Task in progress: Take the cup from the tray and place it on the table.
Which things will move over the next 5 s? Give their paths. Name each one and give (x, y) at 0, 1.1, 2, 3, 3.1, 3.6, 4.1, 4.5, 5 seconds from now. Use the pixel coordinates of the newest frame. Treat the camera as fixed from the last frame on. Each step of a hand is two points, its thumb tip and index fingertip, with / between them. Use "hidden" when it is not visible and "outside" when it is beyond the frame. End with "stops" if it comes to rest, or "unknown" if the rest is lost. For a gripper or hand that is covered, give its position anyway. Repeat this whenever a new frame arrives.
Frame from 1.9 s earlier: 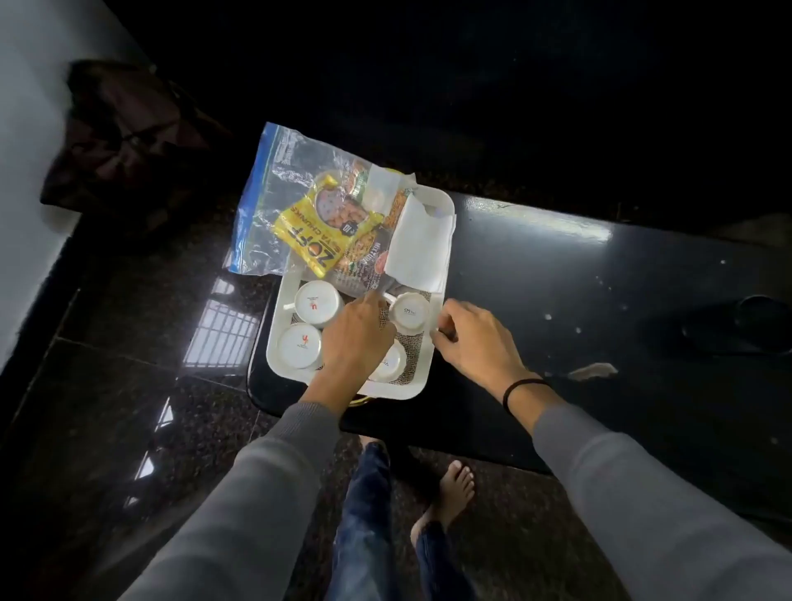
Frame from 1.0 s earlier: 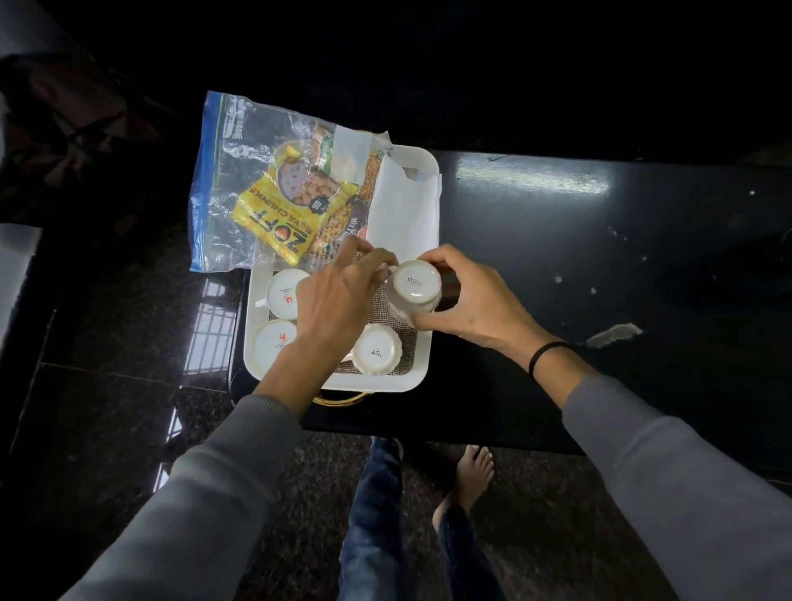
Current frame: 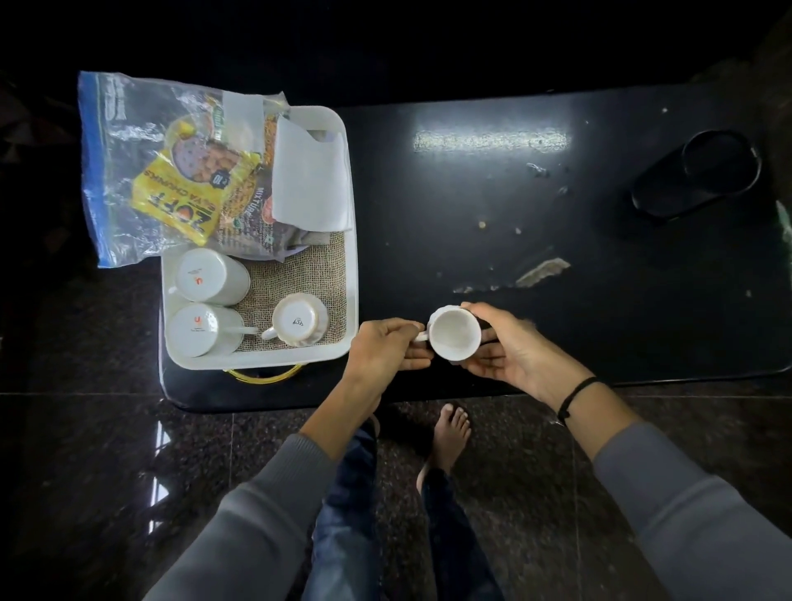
small fluted white cup: (299, 318) (288, 315) (317, 283) (565, 333) (559, 333) (559, 330) (550, 329) stops
left hand: (414, 328)/(424, 330) (346, 312)/(351, 301) (354, 300)/(317, 255) (538, 360)/(542, 309) (537, 358)/(545, 312) (537, 351)/(533, 302) (366, 290)/(364, 244) (229, 291)/(222, 246) (227, 283)/(200, 232)
right hand: (459, 304)/(460, 330) (390, 276)/(399, 295) (343, 255)/(351, 256) (539, 357)/(574, 311) (536, 358)/(570, 313) (526, 351)/(565, 295) (368, 269)/(378, 247) (244, 275)/(250, 258) (239, 272)/(248, 257)

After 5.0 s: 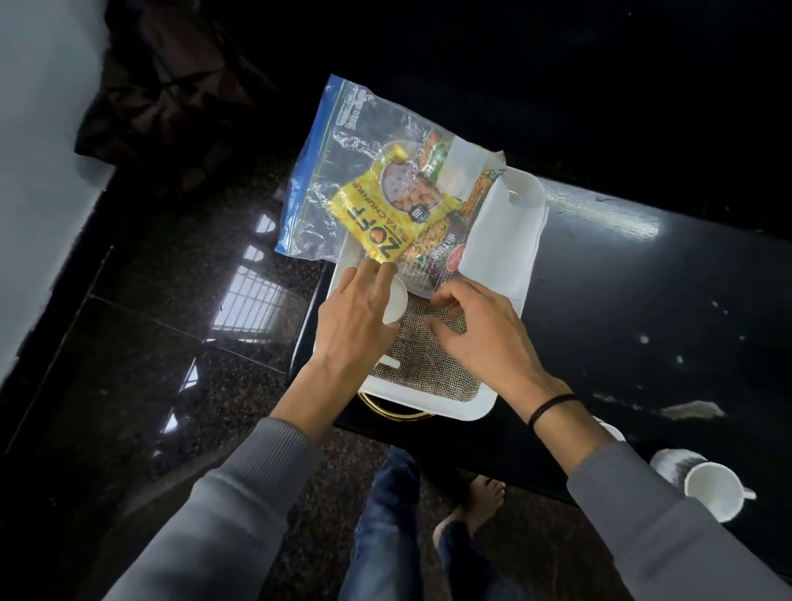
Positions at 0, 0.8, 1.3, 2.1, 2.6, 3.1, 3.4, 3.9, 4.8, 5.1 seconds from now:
tall white cup: (391, 299) (599, 348) (632, 371) (607, 374) (616, 378) stops
tall white cup: (381, 359) (381, 359) (381, 359) (381, 359) (381, 359) (371, 355) (378, 349) (559, 342) outside (737, 413)
left hand: (397, 316)/(393, 261) (611, 322)/(541, 295) (607, 354)/(602, 354) (586, 351)/(578, 360) (504, 325)/(506, 321) (378, 388)/(388, 323) (385, 366)/(389, 322) (573, 350)/(550, 309) (721, 365)/(733, 373) (691, 347)/(708, 359)
right hand: (421, 316)/(433, 304) (585, 352)/(593, 324) (647, 337)/(631, 357) (620, 333)/(623, 388) (541, 308)/(555, 331) (393, 355)/(397, 358) (407, 349)/(416, 345) (595, 331)/(571, 341) outside (735, 400)/(769, 412)

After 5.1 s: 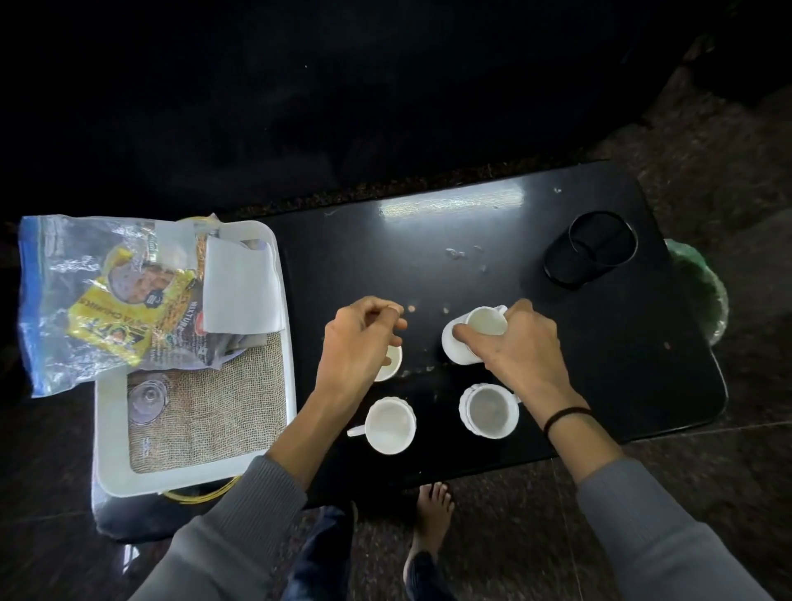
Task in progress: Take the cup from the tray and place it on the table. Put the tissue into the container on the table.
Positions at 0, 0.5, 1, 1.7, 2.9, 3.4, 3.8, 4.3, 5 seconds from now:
white tissue: (241, 286) (241, 286) (241, 286) (241, 286) (200, 302) (263, 325) (378, 321) (483, 305) (662, 237)
left hand: (390, 305)/(405, 308) (386, 308)/(397, 311) (387, 317)/(399, 322) (245, 318)/(255, 311) (201, 307)/(193, 314) (231, 288)/(220, 306) (341, 321)/(340, 312) (451, 308)/(445, 286) (540, 272)/(529, 262)
right hand: (454, 328)/(498, 322) (436, 319)/(495, 317) (451, 314)/(503, 316) (258, 304)/(284, 310) (239, 307)/(247, 273) (249, 325)/(259, 293) (374, 309)/(386, 294) (499, 307)/(485, 286) (684, 244)/(679, 223)

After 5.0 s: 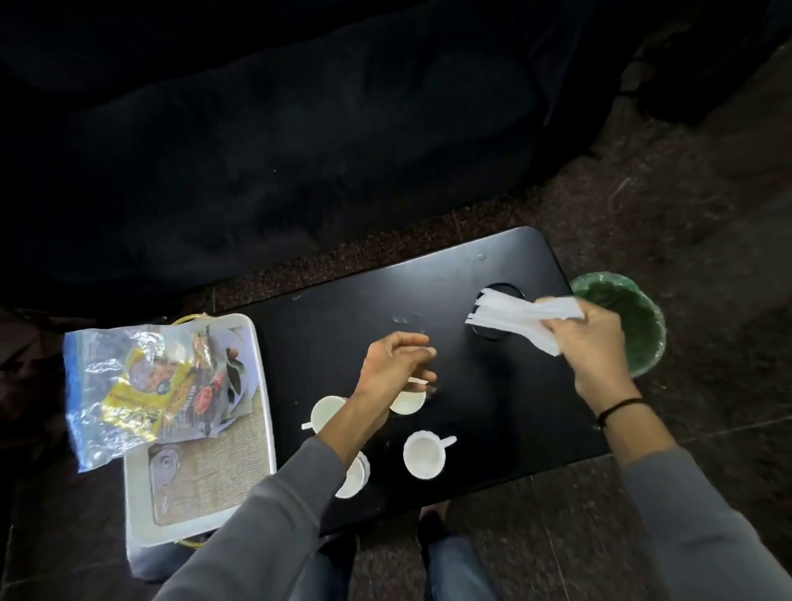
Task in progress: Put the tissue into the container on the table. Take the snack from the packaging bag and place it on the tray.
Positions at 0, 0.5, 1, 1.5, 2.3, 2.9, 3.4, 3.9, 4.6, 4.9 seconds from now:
white tissue: (522, 317) (506, 303) (501, 303) (502, 295) stops
clear zip bag with blue seal: (145, 388) (145, 388) (145, 388) (145, 388) (145, 388) (150, 380) (165, 380) (127, 405) (158, 415) (170, 407)
yellow Zoff snack packet: (146, 392) (146, 392) (146, 392) (146, 392) (146, 392) (146, 392) (145, 399) (118, 422) (130, 416) (136, 414)
left hand: (433, 353)/(428, 343) (453, 340)/(448, 335) (470, 333)/(466, 327) (470, 334)/(467, 328) (258, 376)/(259, 370) (73, 430)/(48, 423) (66, 415)/(70, 422) (37, 440)/(35, 446) (98, 433)/(95, 421) (99, 434)/(88, 419)
right hand: (541, 320)/(537, 303) (529, 289)/(527, 291) (525, 296)/(525, 294) (512, 300)/(526, 287) (264, 373)/(268, 370) (117, 401)/(123, 401) (119, 403)/(121, 405) (25, 416)/(52, 419) (71, 427)/(97, 445) (113, 404)/(129, 427)

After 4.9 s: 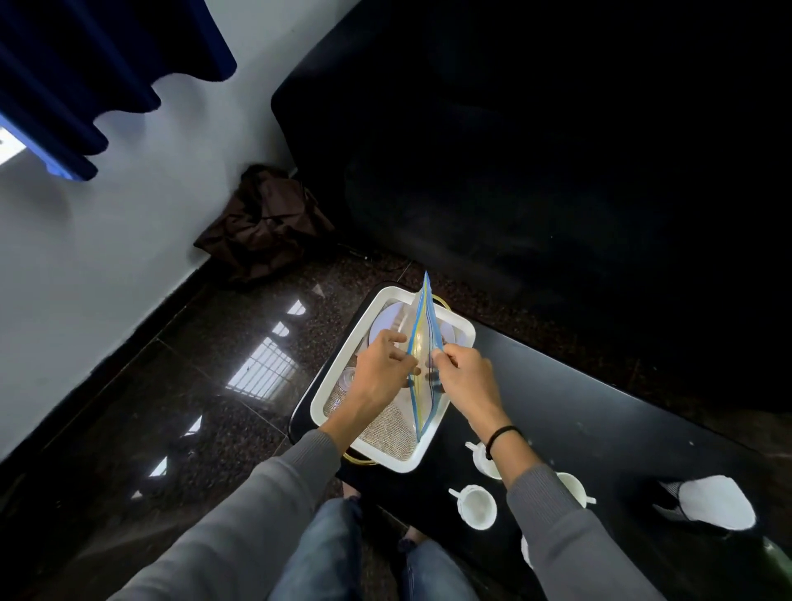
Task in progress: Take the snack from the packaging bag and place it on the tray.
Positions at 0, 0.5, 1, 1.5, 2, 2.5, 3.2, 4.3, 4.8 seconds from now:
clear zip bag with blue seal: (422, 362) (412, 357) (409, 362) (393, 361) (413, 380) (441, 384) (408, 387) (401, 371) (402, 375)
yellow Zoff snack packet: (416, 355) (429, 361) (436, 357) (416, 357) (398, 358) (384, 371) (362, 390) (358, 375) (376, 374)
brown and orange snack packet: hidden (409, 381) (405, 376) (400, 387) (409, 388) (416, 400) hidden hidden hidden
left hand: (411, 358)/(406, 341) (376, 358)/(369, 348) (340, 370)/(341, 363) (365, 363)/(326, 332) (377, 328)/(367, 353) (403, 368)/(393, 384) (340, 347)/(375, 374) (318, 342)/(346, 363) (316, 351)/(334, 366)
right hand: (437, 350)/(431, 370) (464, 348)/(465, 362) (485, 339)/(486, 344) (439, 343)/(432, 333) (426, 331)/(423, 325) (392, 334)/(385, 352) (434, 304)/(400, 338) (374, 358)/(373, 346) (418, 364)/(412, 366)

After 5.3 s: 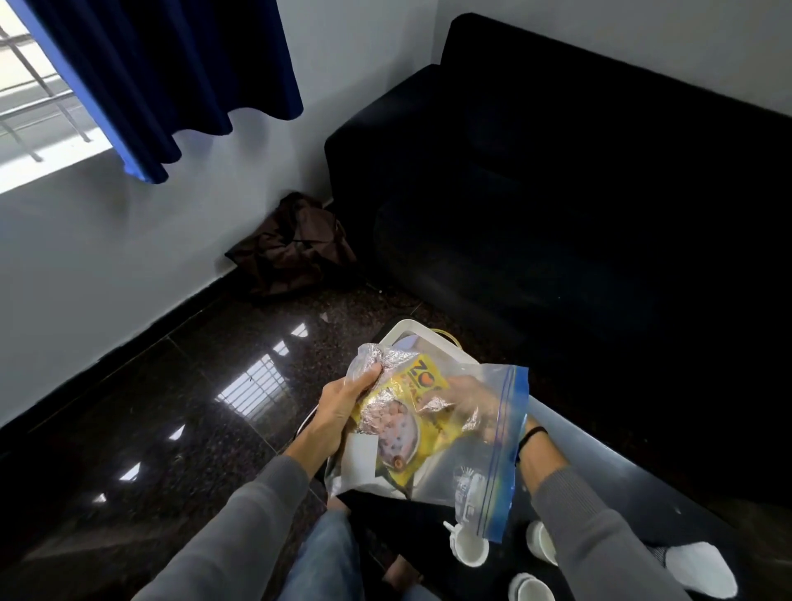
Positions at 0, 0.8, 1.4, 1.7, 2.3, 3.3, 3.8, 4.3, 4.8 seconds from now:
clear zip bag with blue seal: (427, 431) (408, 428) (388, 439) (390, 439) (400, 436) (411, 436) (420, 452) (421, 452) (403, 426)
yellow Zoff snack packet: (403, 419) (430, 412) (484, 407) (493, 376) (442, 350) (438, 355) stops
brown and orange snack packet: hidden (365, 400) (361, 414) (367, 410) (383, 400) (388, 404) (403, 412) (421, 417) (465, 413)
left hand: (383, 372)/(382, 390) (351, 378)/(357, 388) (341, 399)/(339, 413) (352, 394)/(351, 404) (370, 382)/(358, 396) (376, 385)/(368, 401) (383, 387)/(382, 399) (375, 389)/(377, 403) (355, 389)/(353, 408)
right hand: (423, 398)/(418, 396) (435, 408)/(432, 409) (478, 401)/(486, 402) (493, 374)/(499, 370) (449, 351)/(451, 345) (484, 404)/(481, 403) (410, 420)/(412, 420) (416, 412)/(430, 410) (459, 411)/(460, 410)

